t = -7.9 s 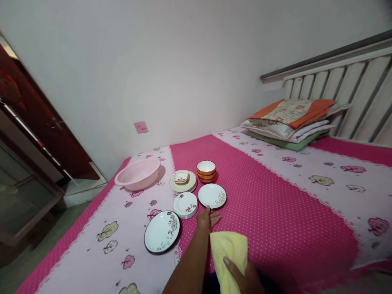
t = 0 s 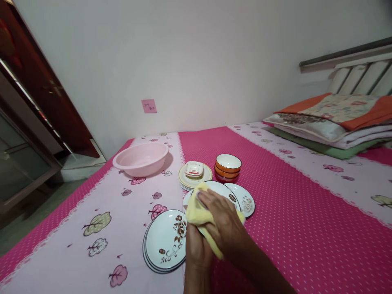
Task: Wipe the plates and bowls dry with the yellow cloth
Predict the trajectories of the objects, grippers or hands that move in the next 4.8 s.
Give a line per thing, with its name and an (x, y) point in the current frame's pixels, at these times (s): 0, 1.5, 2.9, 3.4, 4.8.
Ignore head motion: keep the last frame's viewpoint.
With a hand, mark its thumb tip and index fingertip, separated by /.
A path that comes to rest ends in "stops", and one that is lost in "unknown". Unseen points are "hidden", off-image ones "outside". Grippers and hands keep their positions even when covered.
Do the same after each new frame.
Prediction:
yellow cloth: (205, 216) (217, 217) (231, 216) (214, 222) (216, 209)
white floral plate with dark rim: (216, 207) (195, 203) (203, 232) (189, 206) (211, 210)
left hand: (194, 207)/(201, 194) (183, 204)/(187, 201) (189, 206)/(192, 204) (171, 206)/(169, 203) (185, 203)/(198, 191)
right hand: (210, 222)/(196, 197) (209, 203)/(207, 198) (217, 217)/(218, 214) (203, 211)/(204, 199) (224, 210)/(212, 194)

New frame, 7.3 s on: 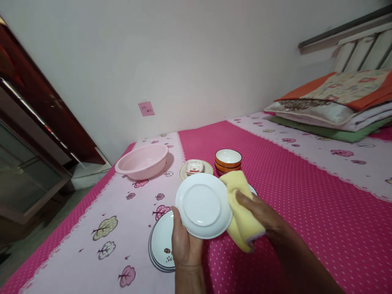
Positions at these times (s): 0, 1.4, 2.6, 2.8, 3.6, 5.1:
yellow cloth: (242, 209) (216, 213) (244, 217) (259, 212) hidden (271, 215)
white floral plate with dark rim: (204, 206) (221, 208) (205, 194) (219, 193) hidden (239, 194)
left hand: (175, 206)/(186, 193) (196, 202)/(203, 194) (187, 202)/(197, 188) (209, 202)/(211, 194) (202, 201)/(206, 200) (262, 235)/(255, 211)
right hand: (231, 191)/(222, 194) (216, 208)/(204, 195) (226, 200)/(226, 204) (241, 195)/(238, 198) unknown

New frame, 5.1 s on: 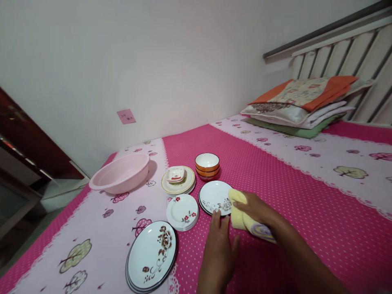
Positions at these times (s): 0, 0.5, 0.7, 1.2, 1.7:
left hand: (237, 236)/(232, 213) (224, 226)/(219, 214) (229, 224)/(227, 218) (210, 219)/(207, 210) (215, 214)/(206, 204)
right hand: (233, 203)/(229, 196) (235, 205)/(231, 201) (235, 203)/(232, 200) (233, 205)/(232, 208) (233, 205)/(233, 208)

